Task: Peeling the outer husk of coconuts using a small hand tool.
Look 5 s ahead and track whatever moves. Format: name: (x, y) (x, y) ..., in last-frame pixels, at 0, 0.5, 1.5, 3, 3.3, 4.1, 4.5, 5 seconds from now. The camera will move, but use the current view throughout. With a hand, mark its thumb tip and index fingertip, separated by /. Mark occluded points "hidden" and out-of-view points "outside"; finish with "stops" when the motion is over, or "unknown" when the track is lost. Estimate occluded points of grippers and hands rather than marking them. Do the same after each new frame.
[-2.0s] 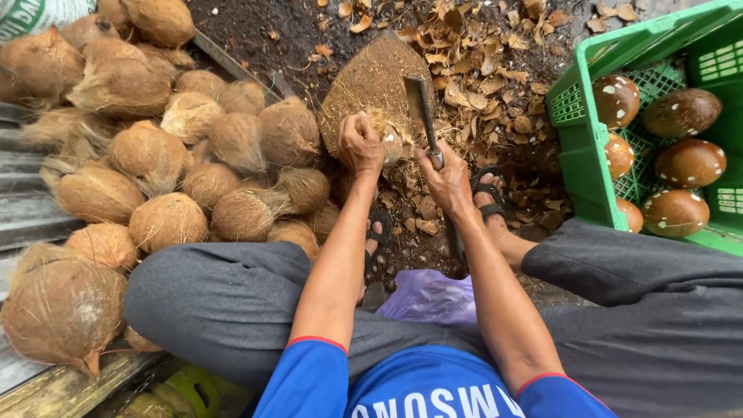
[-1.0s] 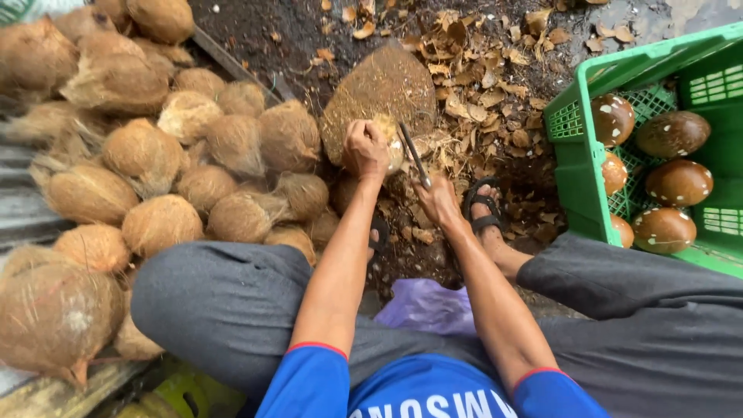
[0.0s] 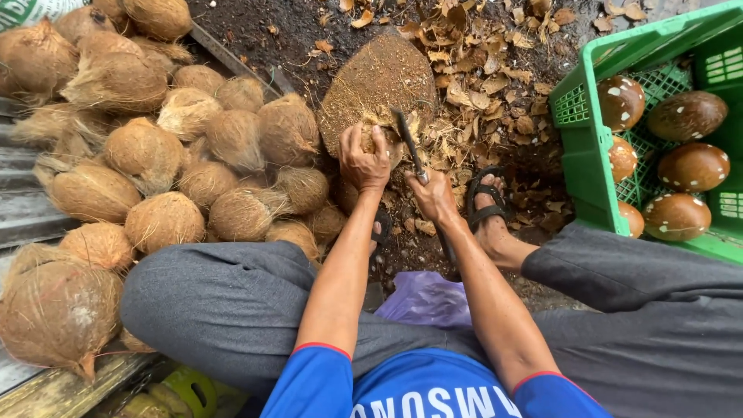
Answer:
dark metal chopping knife: (423, 179) (425, 184) (420, 168) (416, 174) (414, 175) (424, 182) (444, 169) (421, 182)
left hand: (377, 128)/(366, 123) (379, 129)/(368, 124) (350, 121)/(358, 131) (357, 114)/(362, 124) (356, 116)/(363, 124) (356, 119)/(360, 126) (385, 122)/(365, 121) (372, 126)/(367, 120)
right hand: (408, 173)/(418, 190) (409, 175)/(416, 191) (400, 160)/(408, 182) (396, 171)/(410, 188) (393, 172)/(403, 190) (406, 186)/(416, 195) (424, 159)/(432, 179) (402, 183)/(414, 198)

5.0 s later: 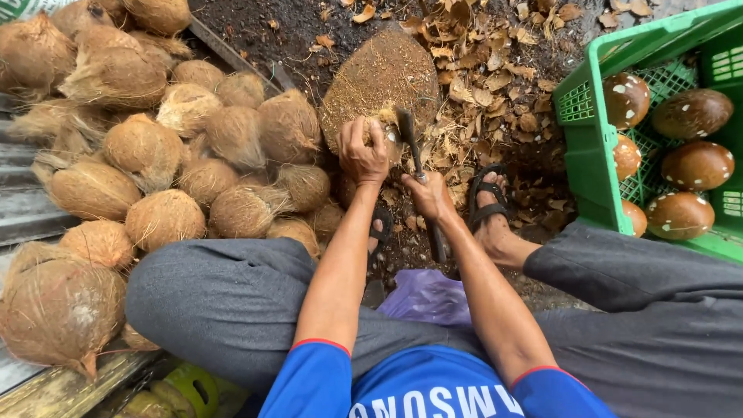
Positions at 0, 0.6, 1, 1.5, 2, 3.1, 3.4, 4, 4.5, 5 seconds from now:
dark metal chopping knife: (421, 179) (421, 185) (420, 178) (421, 183) (427, 173) (441, 164) (428, 166) (417, 172) (436, 153) (422, 160)
left hand: (373, 122)/(368, 116) (377, 123)/(363, 120) (386, 113)/(361, 112) (366, 119)/(357, 121) (368, 119)/(360, 117) (390, 135)/(354, 113) (356, 109)/(352, 113) (358, 117)/(353, 113) stops
right hand: (403, 180)/(415, 195) (402, 184)/(414, 199) (401, 173)/(412, 192) (399, 181)/(412, 194) (408, 175)/(420, 189) (426, 162)/(429, 168) (412, 161)/(415, 172) (401, 166)/(412, 185) (414, 146)/(416, 169) (400, 157)/(407, 172)

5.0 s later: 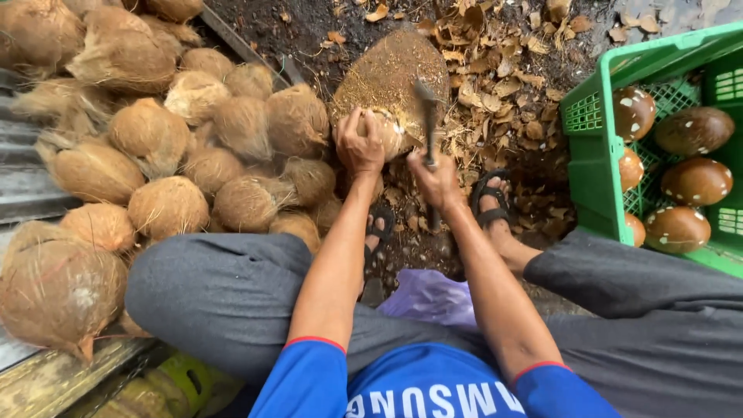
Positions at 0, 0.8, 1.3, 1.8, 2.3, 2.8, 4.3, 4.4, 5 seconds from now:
dark metal chopping knife: (431, 158) (444, 175) (431, 172) (430, 174) (452, 155) (449, 153) (446, 168) (438, 170) (428, 169)
left hand: (371, 114)/(364, 108) (392, 116)/(365, 109) (374, 109)/(369, 115) (383, 118)/(370, 121) (383, 119)/(374, 121) (377, 114)/(370, 117) (379, 116)/(376, 121) stops
right hand: (409, 154)/(414, 170) (424, 170)/(434, 179) (414, 161)/(416, 178) (411, 165)/(420, 182) (431, 153)/(438, 173) (428, 143)/(433, 163) (428, 155)/(435, 171) (423, 160)/(428, 177) (412, 158)/(418, 179)

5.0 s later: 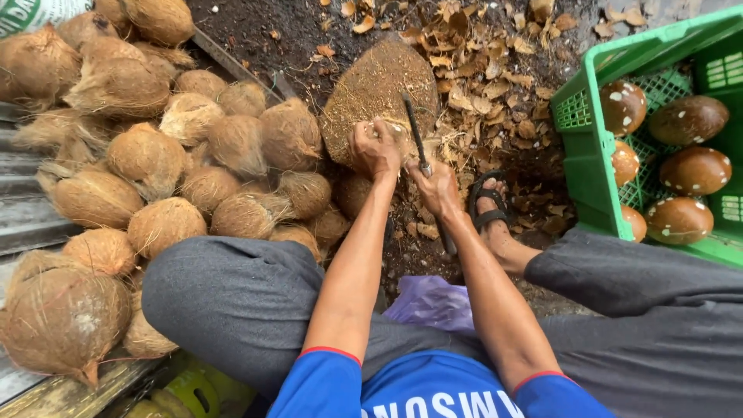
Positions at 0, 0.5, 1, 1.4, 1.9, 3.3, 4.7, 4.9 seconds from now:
dark metal chopping knife: (426, 170) (430, 164) (428, 167) (442, 160) (443, 174) (448, 158) (438, 169) (442, 164)
left hand: (377, 123)/(376, 128) (375, 122)/(378, 131) (377, 120)/(375, 128) (376, 114)/(362, 129) (385, 114)/(375, 114) (380, 115)/(382, 118) (375, 129)/(370, 120) (365, 124)/(366, 114)
right hand: (410, 159)/(416, 180) (407, 158)/(416, 178) (409, 160)/(410, 174) (417, 156)/(424, 173) (425, 165)/(430, 181) (430, 154)/(433, 171) (420, 161)/(424, 164) (426, 154)/(430, 160)

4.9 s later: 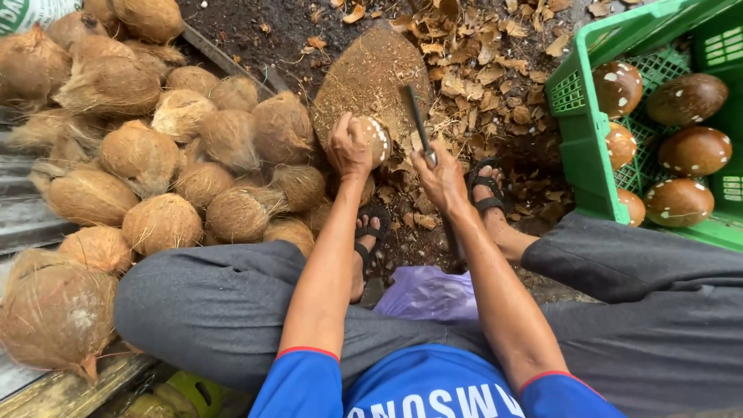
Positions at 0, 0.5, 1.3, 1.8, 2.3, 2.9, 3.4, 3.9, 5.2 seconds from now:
partly shelled coconut: (363, 142) (371, 143) (359, 155) (363, 157) (363, 150) (360, 154) (361, 156) (362, 152) (366, 146)
dark metal chopping knife: (432, 159) (428, 154) (422, 166) (419, 166) (425, 161) (412, 186) (410, 182) (411, 186) (425, 166)
left hand: (354, 122)/(354, 112) (366, 123)/(369, 130) (355, 135)/(355, 131) (357, 140)/(357, 134) (357, 134)/(358, 125) (359, 139)/(359, 128) (357, 142)/(355, 132) (365, 135)/(354, 130) (355, 126)/(363, 127)
right hand: (415, 150)/(419, 156) (404, 141)/(413, 167) (400, 163)/(408, 180) (398, 160)/(409, 182) (406, 155)/(410, 173) (392, 184)/(404, 198) (392, 189)/(396, 197) (391, 185)/(397, 199) (408, 162)/(417, 178)

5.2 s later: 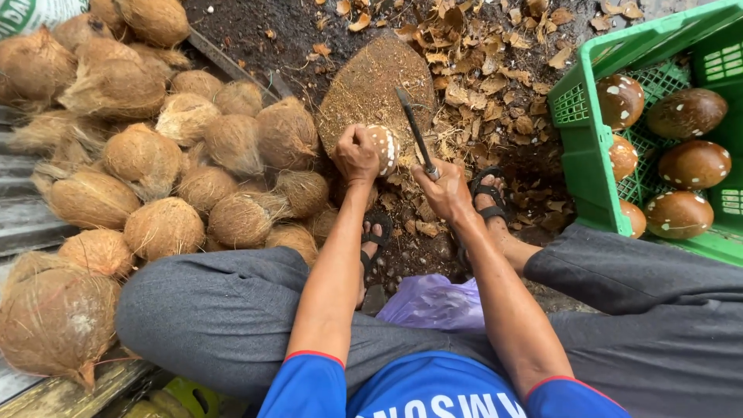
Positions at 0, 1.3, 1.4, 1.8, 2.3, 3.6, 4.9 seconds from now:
partly shelled coconut: (371, 150) (374, 144) (374, 141) (372, 146) (369, 155) (363, 155) (355, 147)
dark metal chopping knife: (433, 173) (428, 165) (423, 167) (425, 171) (430, 181) (419, 185) (412, 175)
left hand: (362, 129)/(370, 130) (365, 122)/(369, 132) (365, 119)/(372, 127) (364, 125)/(371, 130) (373, 131)/(370, 135) (382, 136)/(358, 140) (376, 126)/(349, 122)
right hand: (416, 168)/(425, 185) (407, 158)/(415, 177) (405, 157)/(411, 178) (407, 166)/(415, 180) (408, 178)/(418, 189) (403, 189)/(412, 195) (391, 174)/(405, 188)

